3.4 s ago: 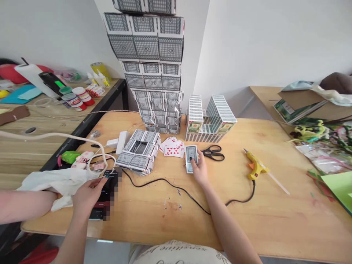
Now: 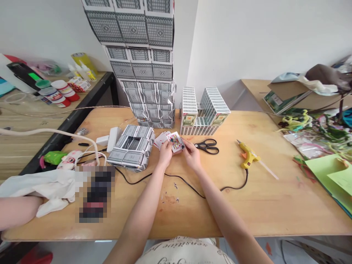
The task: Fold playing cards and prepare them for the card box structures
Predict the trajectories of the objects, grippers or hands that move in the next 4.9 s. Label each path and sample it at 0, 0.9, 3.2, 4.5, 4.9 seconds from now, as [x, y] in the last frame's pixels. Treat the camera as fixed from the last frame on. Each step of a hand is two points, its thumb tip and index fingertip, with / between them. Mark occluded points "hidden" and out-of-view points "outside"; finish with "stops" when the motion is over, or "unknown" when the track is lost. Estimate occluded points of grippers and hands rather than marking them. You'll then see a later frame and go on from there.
left hand: [173, 142]/[175, 141] [171, 145]/[170, 136] [174, 167]/[175, 154] [172, 144]/[172, 144] [173, 145]/[172, 146]
right hand: [183, 148]/[180, 140] [188, 144]/[189, 141] [183, 146]/[186, 144] [181, 146]/[181, 144] [181, 147]/[181, 144]

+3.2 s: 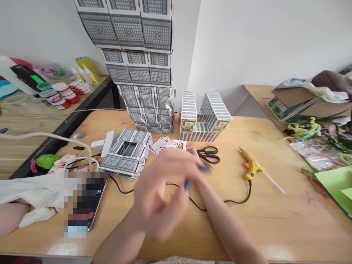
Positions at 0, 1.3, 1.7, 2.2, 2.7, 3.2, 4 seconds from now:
queen playing card: [179, 146] [175, 152] stops
left hand: [168, 180]/[170, 166] [170, 151]/[170, 151] [171, 152]/[170, 152] [170, 153]/[168, 156] [170, 152]/[169, 155] [171, 152]/[171, 152] [171, 152]/[172, 151]

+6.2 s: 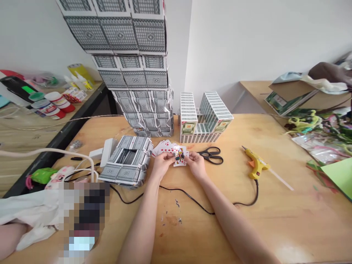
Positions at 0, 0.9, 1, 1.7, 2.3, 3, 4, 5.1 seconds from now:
left hand: [177, 158]/[175, 158] [173, 154]/[172, 160] [173, 154]/[172, 160] [173, 153]/[172, 161] [171, 155]/[172, 157] [178, 158]/[179, 163] [174, 157]/[175, 159] [176, 156]/[176, 161]

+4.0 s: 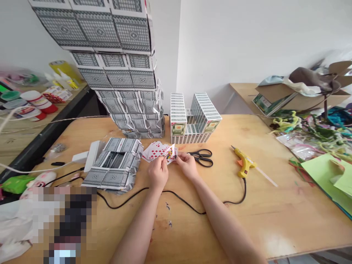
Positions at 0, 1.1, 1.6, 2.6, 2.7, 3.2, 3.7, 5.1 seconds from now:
queen playing card: [171, 154] [171, 156] [170, 158] [171, 158] [171, 158] [171, 158] [171, 159] [172, 165]
left hand: [165, 159]/[166, 161] [166, 158]/[166, 163] [165, 158]/[165, 164] [165, 157]/[164, 148] [165, 157]/[164, 148] [165, 157]/[164, 148] [165, 156]/[165, 149] [164, 158]/[167, 158]
right hand: [175, 157]/[171, 156] [178, 154]/[176, 165] [175, 157]/[175, 167] [175, 156]/[174, 147] [175, 156]/[174, 147] [176, 156]/[175, 148] [176, 156]/[173, 149] [176, 159]/[175, 159]

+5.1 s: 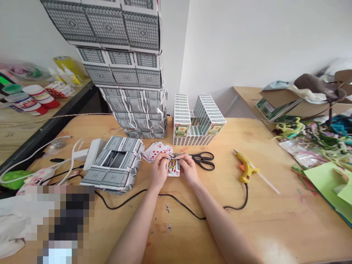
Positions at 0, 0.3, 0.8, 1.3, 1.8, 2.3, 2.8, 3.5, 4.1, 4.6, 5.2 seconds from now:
queen playing card: [173, 166] [173, 167] [173, 168] [173, 165] [172, 167] [171, 164] [171, 165] [169, 156] [174, 157] [172, 160] [173, 164]
left hand: [166, 160]/[168, 159] [166, 160]/[168, 160] [165, 161]/[170, 158] [170, 158]/[169, 156] [168, 160]/[169, 161] [168, 160]/[168, 163] [165, 159]/[166, 162] [167, 157]/[165, 152] [170, 160]/[171, 157] [165, 158]/[168, 152] [166, 161]/[171, 158]
right hand: [178, 161]/[177, 160] [179, 157]/[176, 159] [177, 160]/[174, 161] [175, 159]/[173, 160] [174, 160]/[173, 163] [173, 160]/[172, 163] [173, 163]/[169, 161] [177, 158]/[177, 159] [180, 158]/[180, 155] [175, 161]/[176, 157] [176, 160]/[177, 160]

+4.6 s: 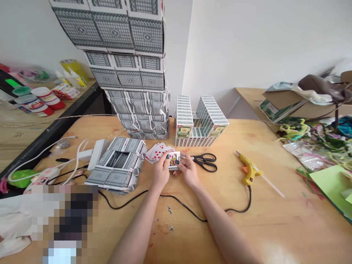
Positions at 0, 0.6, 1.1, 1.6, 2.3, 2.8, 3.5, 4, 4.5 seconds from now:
queen playing card: [174, 161] [175, 165] [174, 167] [174, 170] [173, 166] [173, 167] [172, 169] [177, 164] [175, 165]
left hand: [167, 159]/[171, 153] [169, 162]/[173, 159] [168, 163]/[172, 163] [170, 165]/[173, 162] [171, 161]/[174, 160] [169, 161]/[172, 160] [169, 157]/[174, 155] [170, 161]/[175, 156] [167, 160]/[171, 158]
right hand: [177, 162]/[179, 158] [179, 161]/[179, 161] [178, 162]/[179, 162] [176, 162]/[177, 166] [174, 163]/[175, 165] [175, 167]/[172, 165] [176, 167]/[173, 162] [180, 159]/[175, 159] [178, 160]/[172, 159]

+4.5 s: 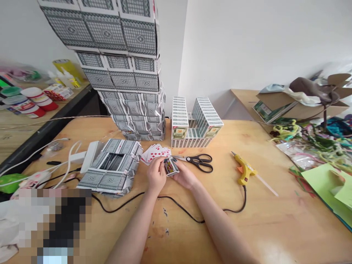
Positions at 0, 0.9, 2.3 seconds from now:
queen playing card: [171, 166] [171, 166] [179, 159]
right hand: [174, 162]/[167, 160] [174, 161]/[170, 163] [183, 154]/[176, 154]

